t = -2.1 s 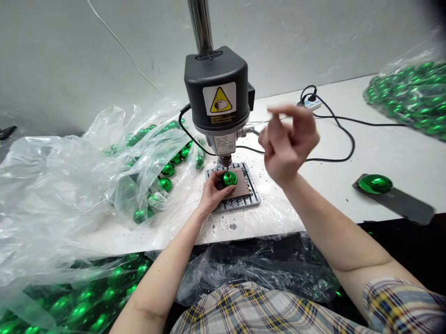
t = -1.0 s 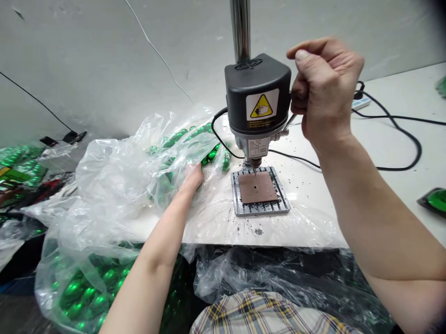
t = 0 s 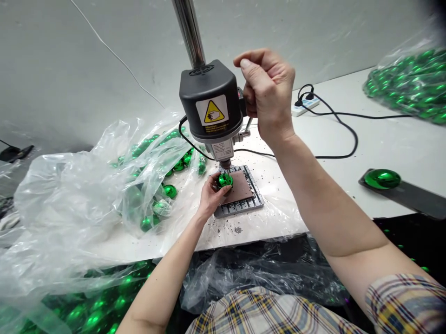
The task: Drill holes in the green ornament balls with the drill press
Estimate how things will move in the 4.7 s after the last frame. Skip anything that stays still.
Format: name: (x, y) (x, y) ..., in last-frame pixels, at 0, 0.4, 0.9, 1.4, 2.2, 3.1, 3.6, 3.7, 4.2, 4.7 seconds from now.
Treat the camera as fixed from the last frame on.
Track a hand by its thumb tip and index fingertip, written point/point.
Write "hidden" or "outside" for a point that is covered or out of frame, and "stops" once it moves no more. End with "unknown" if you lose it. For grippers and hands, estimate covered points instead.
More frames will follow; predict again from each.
drill press feed lever: (249, 122) (250, 123) (250, 135) (250, 144) (249, 122) stops
green ornament ball: (225, 181) (232, 182) (232, 182) (232, 182) (256, 271) hidden hidden hidden hidden hidden
green ornament ball: hidden hidden hidden hidden hidden (173, 178) (179, 177) (181, 179) (218, 181) (226, 181)
left hand: (231, 185)/(222, 174) (237, 189)/(228, 176) (238, 188)/(229, 176) (238, 188)/(228, 177) (251, 278)/(265, 273) (176, 178)/(175, 171) (170, 173)/(174, 170) (172, 175)/(174, 170) (219, 180)/(212, 174) (232, 185)/(222, 177)
right hand: (237, 56)/(236, 68) (241, 61)/(236, 70) (260, 109)/(252, 109) (262, 153)/(255, 148) (246, 59)/(238, 71) (246, 66)/(236, 70) (246, 65)/(238, 72) (247, 65)/(238, 72) (242, 52)/(237, 73) (244, 51)/(239, 71)

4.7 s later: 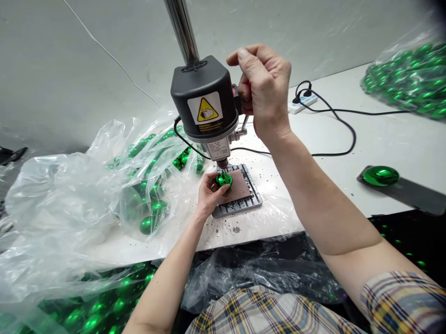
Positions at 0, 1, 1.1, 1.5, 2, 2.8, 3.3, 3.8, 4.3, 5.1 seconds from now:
drill press feed lever: (245, 121) (247, 120) (246, 120) (245, 119) (243, 133) (244, 124) (244, 119) stops
green ornament ball: (224, 181) (225, 178) (226, 178) (229, 181) (230, 181) (230, 182) (231, 214) hidden hidden hidden
left hand: (230, 185)/(219, 176) (229, 183)/(219, 174) (230, 184)/(221, 173) (236, 188)/(226, 175) (237, 190)/(226, 177) (236, 190)/(226, 177) (239, 229)/(236, 213) (235, 258)/(246, 248) (145, 207)/(142, 204) (146, 189)/(156, 174)
right hand: (238, 45)/(233, 66) (239, 48)/(232, 67) (237, 49)/(231, 66) (237, 46)/(230, 66) (255, 96)/(243, 104) unknown

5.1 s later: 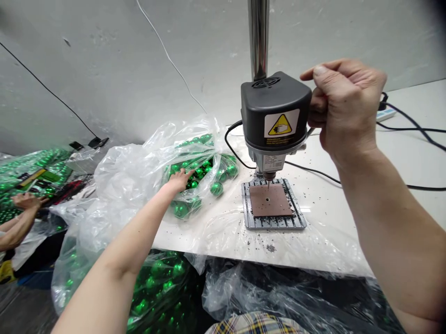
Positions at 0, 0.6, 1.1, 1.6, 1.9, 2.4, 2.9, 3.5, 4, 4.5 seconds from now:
drill press feed lever: (309, 132) (311, 132) (312, 131) (313, 131) (313, 131) (315, 130) (313, 132) (315, 132) (313, 145) (314, 153)
green ornament ball: hidden (192, 172) (233, 194) (247, 190) (250, 186) (265, 187) (265, 188) (272, 193) stops
left hand: (187, 183)/(197, 171) (200, 179)/(194, 169) (225, 180)/(233, 178) (242, 183)/(240, 180) (252, 185)/(244, 177) (271, 193)/(261, 180) (270, 194)/(260, 181) (279, 200)/(269, 187) stops
right hand: (313, 79)/(305, 78) (313, 78)/(305, 79) (316, 69)/(311, 78) (316, 62)/(312, 78) (319, 60)/(311, 77) (316, 55)/(310, 77) (320, 57)/(312, 77) (320, 53)/(312, 77) (333, 81)/(321, 98) (341, 150)/(328, 149)

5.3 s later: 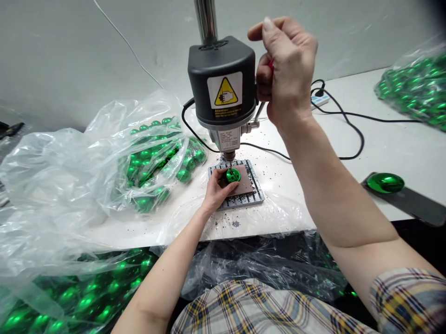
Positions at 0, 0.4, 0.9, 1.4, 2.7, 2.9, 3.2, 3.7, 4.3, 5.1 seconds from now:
drill press feed lever: (261, 109) (259, 123) (261, 132) (260, 109) stops
green ornament ball: (233, 176) (233, 176) (233, 177) (229, 198) hidden hidden hidden hidden hidden hidden
green ornament ball: hidden hidden hidden hidden hidden (177, 169) (153, 165) (206, 182) (221, 173) (233, 176)
left hand: (240, 183)/(229, 172) (240, 182)/(229, 172) (240, 182)/(229, 171) (239, 209)/(231, 195) (191, 181)/(191, 171) (186, 176)/(184, 166) (167, 170)/(149, 155) (198, 171)/(207, 172) (225, 175)/(218, 166) (241, 183)/(231, 170)
right hand: (267, 22)/(255, 43) (278, 62)/(264, 75) (275, 143)/(270, 136) (263, 35)/(254, 36) (259, 50)/(250, 45) (257, 50)/(249, 47) (260, 53)/(250, 45) (254, 28)/(252, 45) (257, 24)/(251, 43) (256, 21)/(251, 43)

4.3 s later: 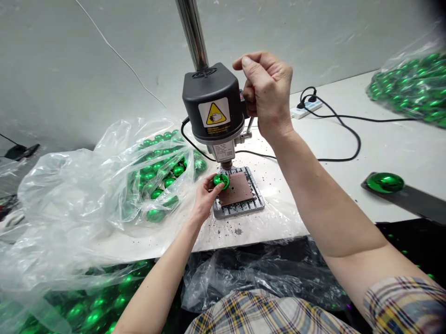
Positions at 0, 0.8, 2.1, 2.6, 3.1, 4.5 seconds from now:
drill press feed lever: (250, 122) (250, 123) (250, 142) (250, 123) stops
green ornament ball: (221, 182) (233, 184) (233, 184) (226, 197) hidden hidden
left hand: (225, 183)/(218, 175) (241, 191)/(230, 178) (239, 192)/(229, 178) (238, 208)/(227, 193) (244, 265)/(245, 246) (199, 177)/(206, 173)
right hand: (239, 55)/(236, 70) (238, 54)/(236, 70) (259, 159)/(257, 153) (238, 57)/(235, 66) (243, 69)/(233, 71) (238, 58)/(235, 72)

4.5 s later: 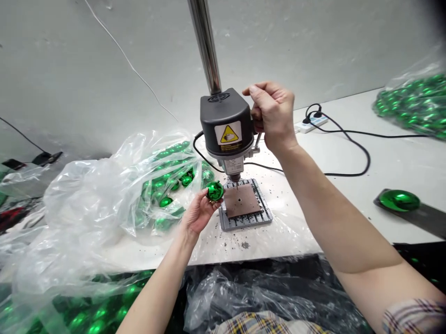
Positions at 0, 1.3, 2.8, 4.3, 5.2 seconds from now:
drill press feed lever: (259, 138) (260, 139) (262, 158) (259, 141) (260, 140)
green ornament ball: (215, 192) (238, 195) (241, 195) hidden hidden
green ornament ball: hidden hidden hidden (170, 201) (222, 195)
left hand: (210, 188)/(215, 184) (245, 202)/(236, 189) (249, 202)/(240, 189) (174, 205)/(175, 199) (226, 195)/(221, 186)
right hand: (250, 86)/(247, 97) (253, 85)/(247, 96) (270, 174)/(260, 165) (258, 98)/(248, 100) (255, 86)/(251, 99)

